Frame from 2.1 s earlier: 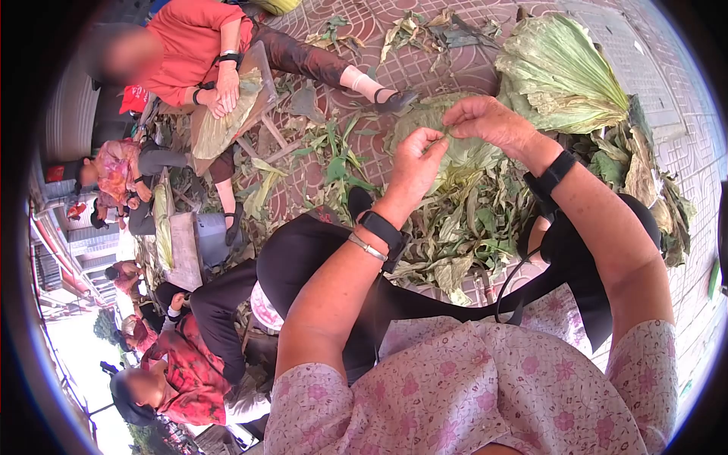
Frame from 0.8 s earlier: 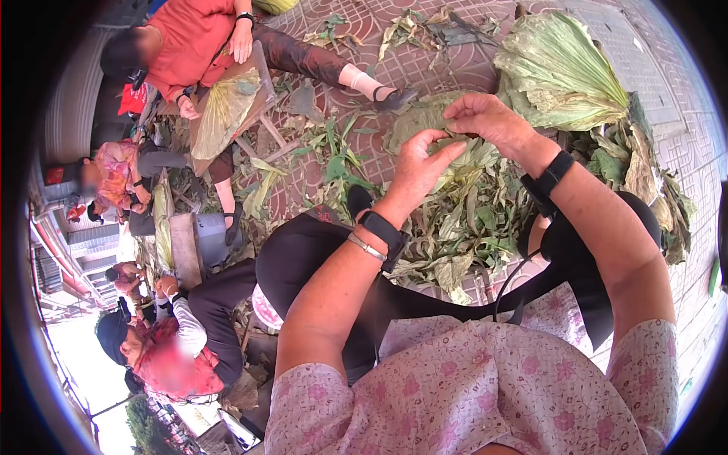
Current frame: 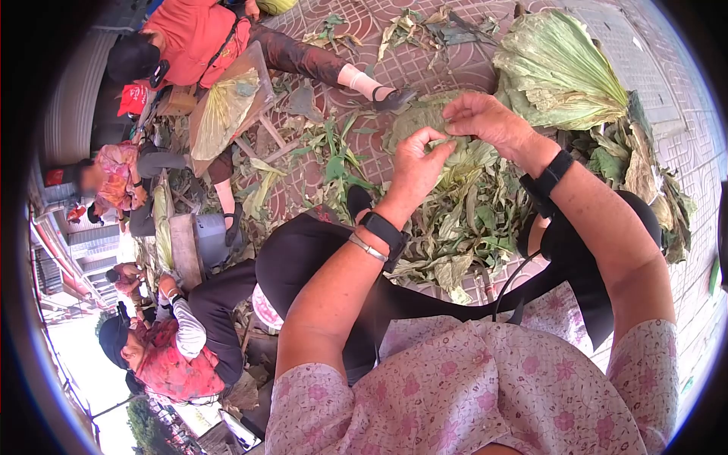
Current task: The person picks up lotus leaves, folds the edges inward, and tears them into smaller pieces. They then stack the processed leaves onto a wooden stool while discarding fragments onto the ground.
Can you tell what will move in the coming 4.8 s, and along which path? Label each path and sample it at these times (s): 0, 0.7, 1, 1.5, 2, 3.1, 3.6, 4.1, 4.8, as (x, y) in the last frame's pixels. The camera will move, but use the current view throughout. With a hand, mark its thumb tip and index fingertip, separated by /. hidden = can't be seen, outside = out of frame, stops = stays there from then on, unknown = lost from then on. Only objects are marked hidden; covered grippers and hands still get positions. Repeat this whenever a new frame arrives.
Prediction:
pale green lotus leaf: (465, 157) (466, 156) (465, 155) (464, 158) (463, 161) (461, 167) (461, 162) (458, 167) (458, 172)

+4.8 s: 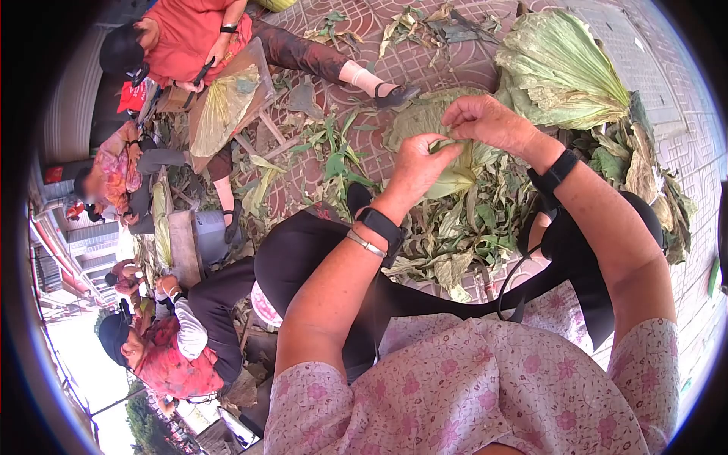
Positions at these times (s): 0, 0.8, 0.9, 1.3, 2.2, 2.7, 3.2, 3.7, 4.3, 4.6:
pale green lotus leaf: (460, 169) (458, 171) (458, 169) (458, 170) (458, 167) (455, 173) (454, 176) (411, 161) (457, 103) (465, 84)
left hand: (459, 149)/(454, 149) (457, 149)/(450, 148) (455, 147)/(449, 147) (458, 146)/(449, 143) (455, 144)/(452, 146) (455, 148)/(453, 145) (457, 151)/(455, 146) (403, 114)/(404, 112) (425, 119)/(428, 120) (389, 99)/(403, 100)
right hand: (457, 134)/(447, 125) (454, 134)/(449, 126) (454, 133)/(448, 124) (453, 127)/(449, 118) (455, 123)/(452, 114) (456, 133)/(451, 123) (462, 112)/(460, 104) (454, 147)/(449, 140) (485, 63)/(483, 66) (512, 51)/(510, 52)

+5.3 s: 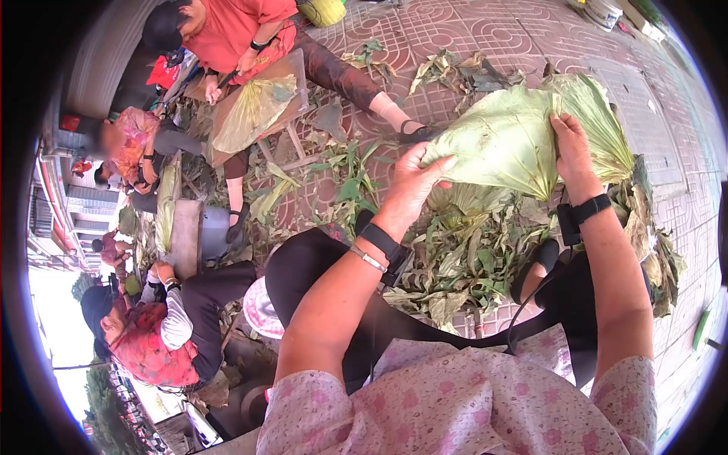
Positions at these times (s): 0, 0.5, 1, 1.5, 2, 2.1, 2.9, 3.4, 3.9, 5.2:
pale green lotus leaf: (500, 142) (504, 140) (465, 188) (481, 190) (481, 197) (481, 197) (485, 202) (486, 199) (486, 197) (497, 183)
left hand: (450, 159)/(448, 146) (443, 152)/(449, 144) (463, 160)/(474, 163) (465, 170)/(466, 164) (471, 172)/(474, 156) (470, 177)/(474, 166) (448, 181)/(441, 176) (476, 188)/(471, 182) (475, 183)/(475, 180) (469, 196)/(467, 177)
right hand: (551, 112)/(552, 118) (558, 115)/(557, 120) (477, 171)/(475, 137) (487, 168)/(480, 161) (479, 181)/(472, 178) (479, 183)/(474, 182) (482, 177)/(478, 176) (482, 180)/(487, 184) (484, 169)/(482, 161) (499, 145)/(494, 147)

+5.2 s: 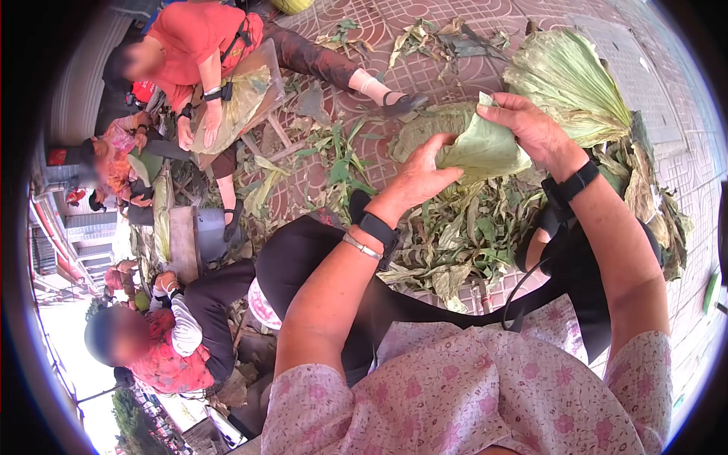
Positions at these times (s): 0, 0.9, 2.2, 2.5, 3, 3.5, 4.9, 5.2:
pale green lotus leaf: (485, 148) (468, 166) (473, 174) (470, 162) (480, 147) (435, 125) (559, 74) (561, 73)
left hand: (457, 164)/(453, 144) (455, 159)/(454, 153) (463, 163)/(460, 160) (462, 155)/(460, 157) (469, 169)/(470, 150) (431, 127)/(429, 106) (492, 174)/(491, 157) (491, 177)/(490, 162)
right hand: (481, 107)/(477, 109) (474, 144)/(471, 136) (469, 146)/(461, 146) (485, 129)/(489, 122) (491, 110)/(484, 99) (478, 141)/(475, 167) (570, 84)/(576, 65) (555, 78)/(568, 57)

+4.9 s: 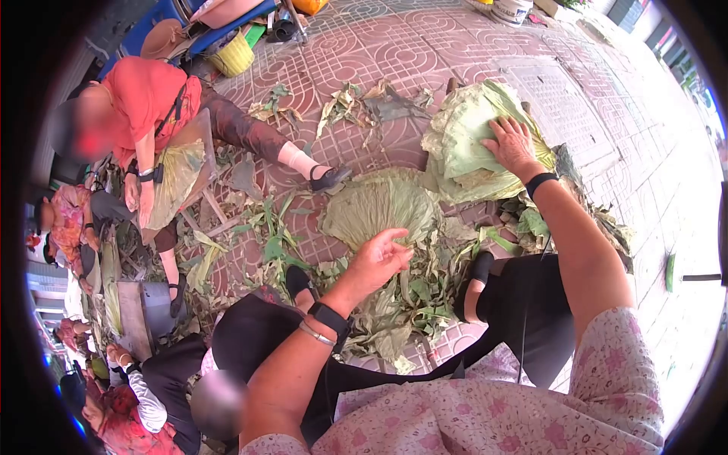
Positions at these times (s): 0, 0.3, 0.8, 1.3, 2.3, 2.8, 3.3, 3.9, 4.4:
grey-green lotus leaf: (381, 207) (381, 207) (381, 207) (381, 207) (381, 207) (341, 201) (329, 208) (222, 304) (213, 354)
left hand: (410, 253)/(409, 234) (409, 256)/(409, 238) (412, 259)/(412, 243) (409, 260)/(410, 244) (303, 221)/(311, 216) (309, 234)/(315, 228) (315, 234)/(321, 226) (314, 230)/(277, 213) (323, 223)/(312, 225)
right hand: (488, 140)/(495, 119) (473, 137)/(487, 112) (474, 134)/(492, 108) (453, 157)/(459, 129) (402, 249)/(400, 236) (386, 238)/(397, 230) (385, 230)/(389, 230) (355, 246)/(354, 243) (370, 281)/(368, 279)

